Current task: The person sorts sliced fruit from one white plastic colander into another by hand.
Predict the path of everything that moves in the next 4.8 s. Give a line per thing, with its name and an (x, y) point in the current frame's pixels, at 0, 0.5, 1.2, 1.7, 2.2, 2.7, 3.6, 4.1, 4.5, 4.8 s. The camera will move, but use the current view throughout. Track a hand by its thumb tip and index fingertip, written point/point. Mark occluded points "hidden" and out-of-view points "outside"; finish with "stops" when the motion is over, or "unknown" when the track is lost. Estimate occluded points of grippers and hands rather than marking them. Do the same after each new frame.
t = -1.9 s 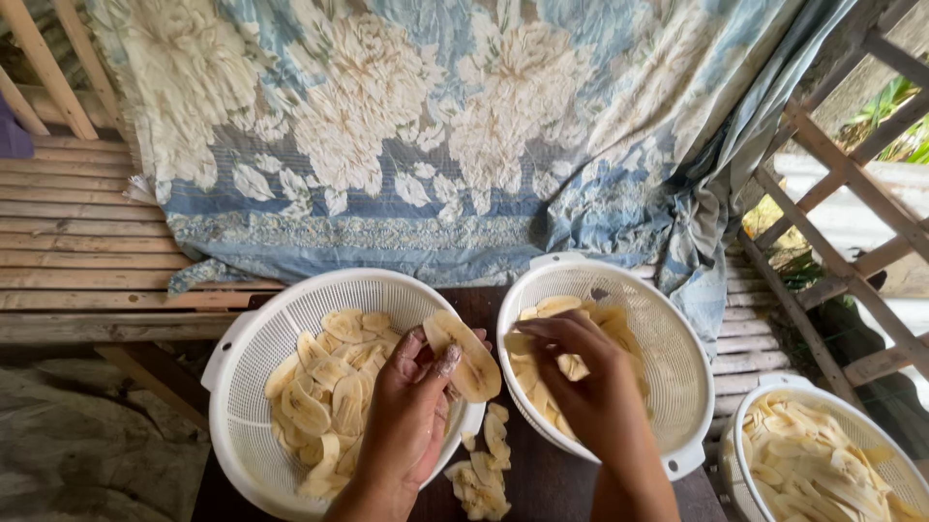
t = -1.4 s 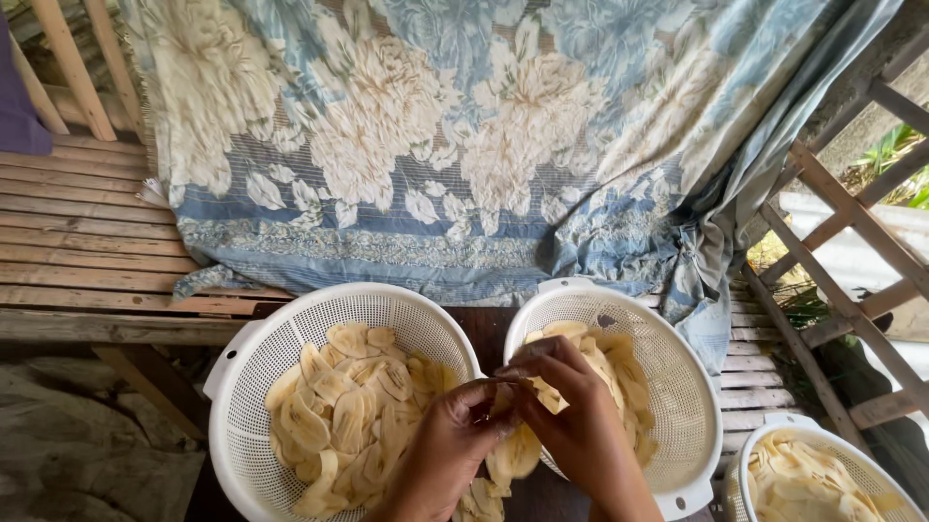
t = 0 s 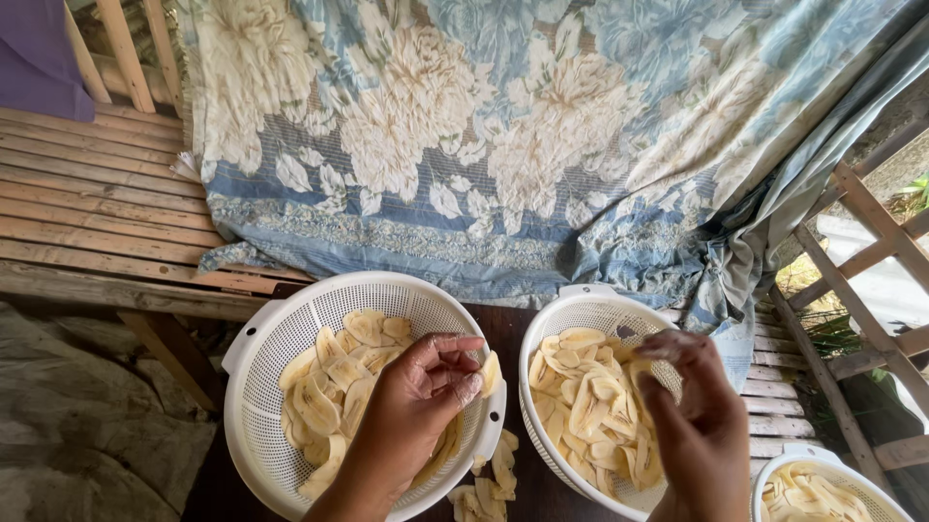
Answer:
bunch of pale yellow banana slices: hidden hidden hidden hidden hidden (387, 383) (384, 323) (446, 353) (483, 363) (449, 348)
pale yellow banana slice: hidden hidden hidden hidden hidden hidden hidden hidden (553, 341) (640, 344)
left hand: (481, 384)/(485, 348) (471, 339)/(482, 329) (355, 405)/(367, 370) (340, 389)/(378, 373) (348, 398)/(345, 401) (340, 438)/(350, 423) (379, 312)/(386, 300) (427, 341)/(436, 324) (451, 347)/(459, 331) (407, 337)/(423, 317)
right hand: (639, 377)/(644, 350) (581, 381)/(575, 366) (626, 371)/(627, 349) (609, 372)/(608, 351) (596, 378)/(596, 353) (582, 380)/(579, 359) (511, 396)/(508, 367) (485, 376)/(496, 333) (578, 340)/(576, 320) (675, 346)/(679, 322)

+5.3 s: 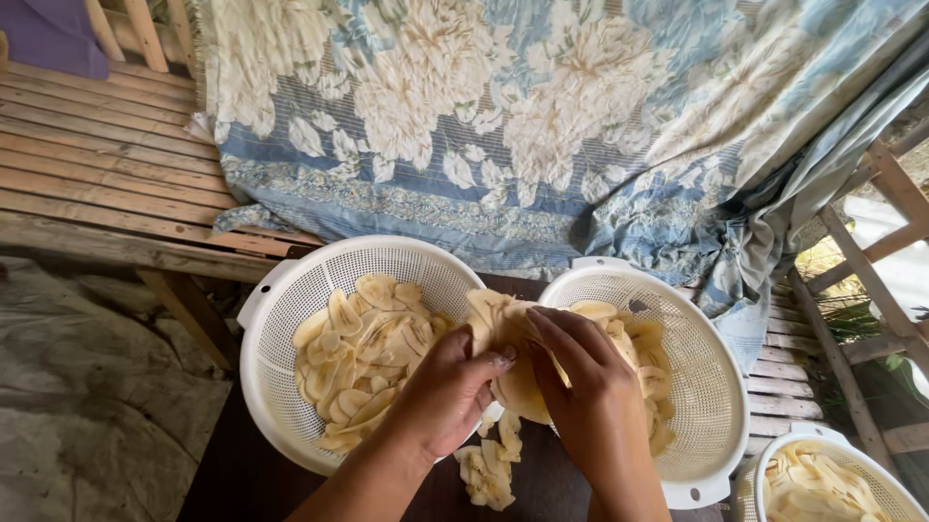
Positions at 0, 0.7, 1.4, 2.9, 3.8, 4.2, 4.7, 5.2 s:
bunch of pale yellow banana slices: (508, 348) (505, 347) (507, 341) (488, 321) (512, 342) (513, 349) (513, 361) (493, 336)
left hand: (503, 352)/(512, 338) (479, 335)/(494, 332) (469, 318)/(494, 317) (477, 347)/(495, 322) (486, 342)/(503, 326) (497, 350)/(515, 343) (494, 353)/(510, 349) (463, 328)/(481, 310)
right hand: (540, 350)/(538, 310) (660, 332)/(657, 304) (557, 341)/(554, 309) (510, 370)/(516, 325) (603, 332)/(596, 316) (544, 354)/(548, 324) (545, 364)/(545, 344) (642, 333)/(651, 318)

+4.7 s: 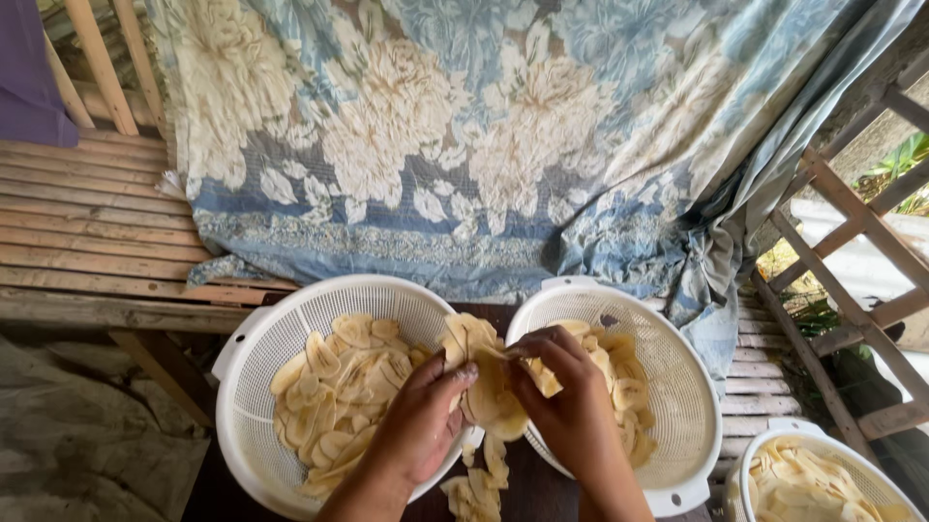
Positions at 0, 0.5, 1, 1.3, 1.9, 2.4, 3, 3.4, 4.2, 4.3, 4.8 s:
bunch of pale yellow banana slices: (486, 374) (465, 351) (458, 333) (466, 346) (470, 354) (482, 362) (490, 366) (463, 355) (492, 373) (492, 370) (507, 381)
pale yellow banana slice: hidden hidden hidden hidden hidden (515, 387) (584, 337) hidden hidden hidden hidden
left hand: (468, 368)/(483, 362) (435, 346)/(452, 327) (425, 335)/(443, 314) (432, 346)/(457, 315) (449, 351)/(479, 329) (459, 353)/(494, 341) (486, 387)/(489, 339) (456, 351)/(473, 320) (495, 390)/(505, 354) (498, 391)/(504, 351) (509, 396)/(519, 356)
right hand: (516, 374)/(515, 354) (605, 334)/(611, 320) (540, 357)/(535, 343) (514, 365)/(516, 346) (489, 374)/(501, 353) (519, 366)/(521, 359) (608, 341)/(620, 319) (535, 372)/(531, 343) (536, 363)/(534, 338) (520, 374)/(530, 333) (531, 371)/(541, 334)

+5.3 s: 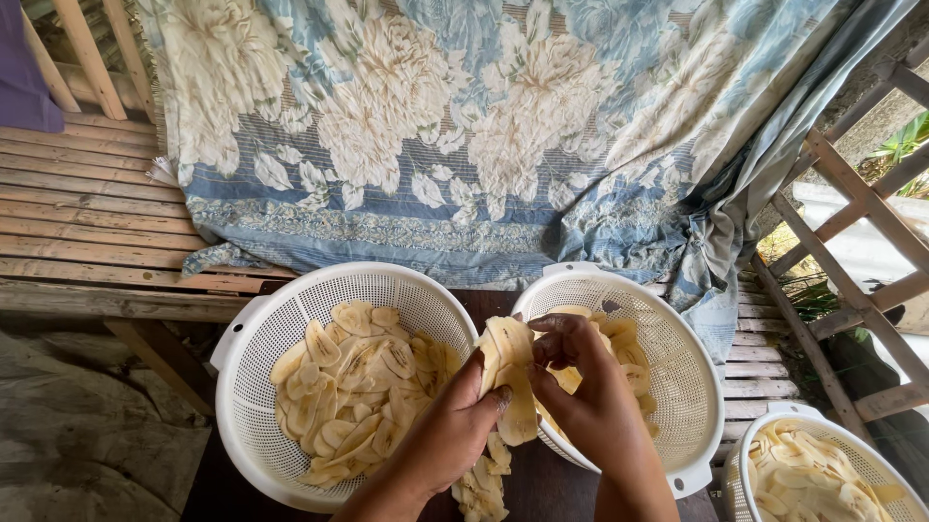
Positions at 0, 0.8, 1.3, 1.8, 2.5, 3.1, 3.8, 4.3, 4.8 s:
bunch of pale yellow banana slices: (509, 374) (519, 396) (531, 430) (464, 347) (464, 349) (459, 347) (542, 372) (630, 398) hidden
left hand: (508, 392)/(518, 345) (516, 408)/(528, 362) (529, 411)/(547, 393) (422, 322)/(474, 305) (416, 328)/(471, 304) (427, 335)/(486, 315) (502, 373)/(530, 375) (343, 343)/(374, 323) (303, 386)/(330, 364)
right hand: (529, 373)/(538, 327) (631, 326)/(641, 303) (549, 381)/(541, 355) (654, 341)/(628, 337) (572, 367)/(576, 349) (605, 346)/(596, 331) (573, 368)/(567, 347) (658, 345)/(658, 318) (640, 350)/(642, 327)

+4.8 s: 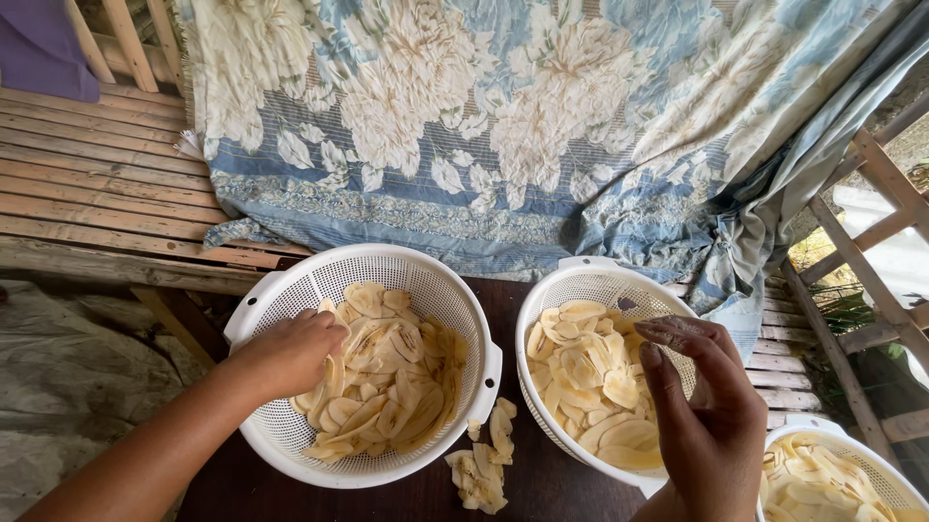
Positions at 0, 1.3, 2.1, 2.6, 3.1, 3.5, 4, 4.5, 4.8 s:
small clump of banana slices: (328, 362) (493, 350) (502, 368) (491, 357) (472, 347) (476, 343) (536, 371) (538, 414) hidden
left hand: (305, 365)/(333, 346) (460, 350)/(479, 333) (482, 383)/(495, 347) (470, 357)/(479, 351) (465, 350)/(481, 342) (460, 355)/(479, 338) (412, 344)/(416, 323) (322, 345)/(337, 329) (320, 318)/(328, 313)
right hand: (647, 353)/(651, 328) (512, 352)/(525, 309) (578, 336)/(571, 326) (660, 314)/(660, 291) (538, 367)/(532, 342) (579, 337)/(578, 323) (554, 384)/(552, 370) (548, 434)/(539, 409) (514, 418)/(512, 401)

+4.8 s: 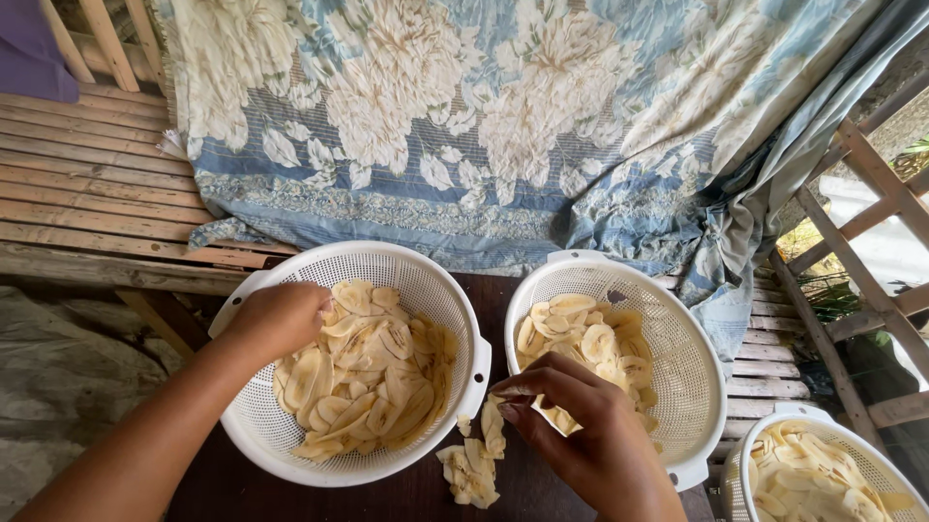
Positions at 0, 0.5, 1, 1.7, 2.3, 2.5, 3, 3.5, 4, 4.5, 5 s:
pale yellow banana slice: (328, 316) (420, 339) (621, 319) hidden hidden hidden hidden hidden hidden hidden hidden
pale yellow banana slice: hidden hidden hidden (309, 364) (313, 374) (306, 382) (452, 370) (498, 344) (545, 334) (669, 284) hidden
left hand: (314, 318)/(322, 312) (408, 332)/(409, 333) (329, 346)/(338, 323) (309, 372)/(314, 348) (320, 367)/(315, 358) (314, 375)/(308, 359) (446, 355)/(444, 350) (513, 328)/(514, 316) (544, 307)/(562, 291) (348, 349)/(374, 323) (332, 350)/(374, 325)
right hand: (511, 414)/(509, 396) (471, 383)/(486, 320) (645, 328)/(656, 293) (625, 339)/(634, 307) (599, 343)/(605, 306) (576, 348)/(579, 314) (482, 378)/(482, 333) (641, 318)/(644, 289) (563, 359)/(567, 316) (663, 313)/(677, 286) (688, 322)/(708, 291)

